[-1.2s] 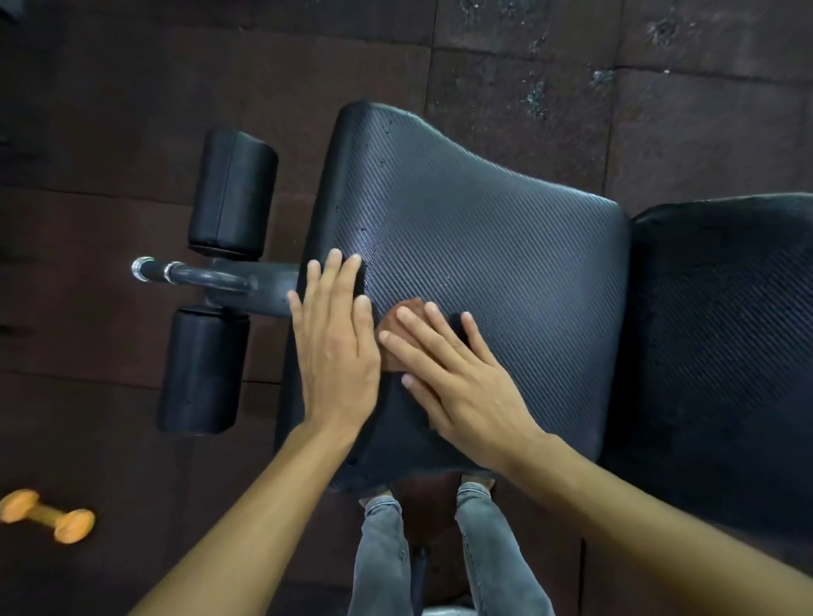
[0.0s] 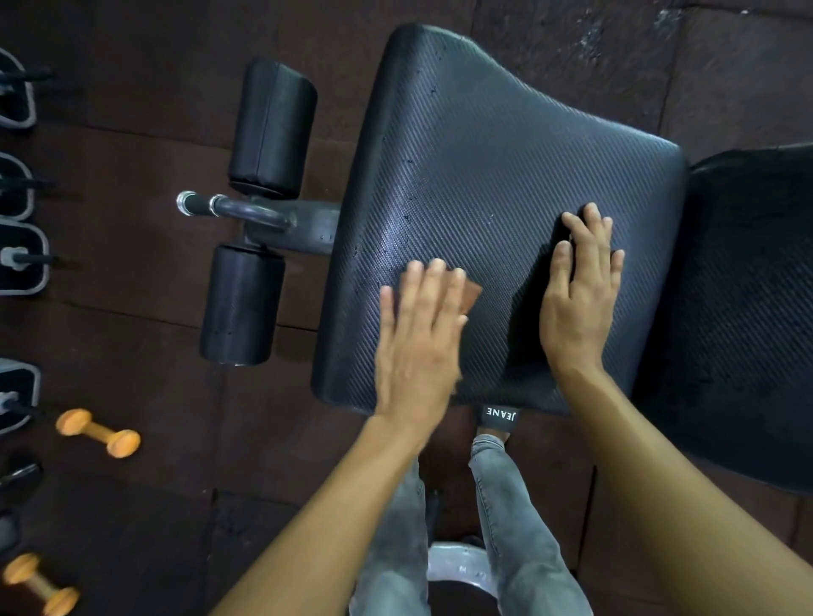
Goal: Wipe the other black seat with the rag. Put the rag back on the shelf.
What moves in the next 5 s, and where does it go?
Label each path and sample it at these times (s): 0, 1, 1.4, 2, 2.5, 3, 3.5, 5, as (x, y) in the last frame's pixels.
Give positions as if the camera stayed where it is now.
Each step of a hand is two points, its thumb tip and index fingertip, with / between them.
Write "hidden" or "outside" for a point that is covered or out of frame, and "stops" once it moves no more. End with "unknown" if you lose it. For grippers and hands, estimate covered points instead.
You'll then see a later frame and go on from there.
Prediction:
brown rag: (462, 298) (411, 121) (356, 357) (508, 255) (470, 273) outside hidden outside
left hand: (453, 314)/(448, 271) (373, 53)/(373, 82) (320, 318)/(312, 310) (489, 234)/(465, 192) (350, 282)/(332, 243) outside unknown
right hand: (567, 249)/(566, 219) (548, 248)/(570, 217) (547, 248)/(570, 217) (539, 245)/(545, 212) (465, 256)/(465, 222) outside unknown

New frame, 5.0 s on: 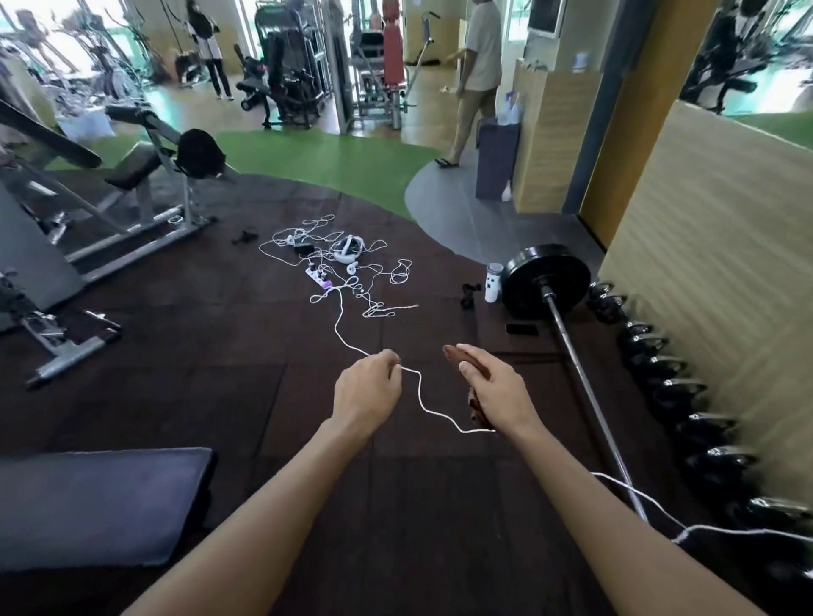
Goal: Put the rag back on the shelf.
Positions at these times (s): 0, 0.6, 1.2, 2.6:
brown rag: (467, 372) (435, 191) (451, 131) (484, 79)
left hand: (397, 363)/(400, 360) (402, 190)/(405, 193) (425, 130)/(426, 133) (470, 79)/(471, 82)
right hand: (464, 367)/(456, 347) (432, 186)/(429, 181) (449, 126)/(447, 124) (483, 79)/(483, 78)

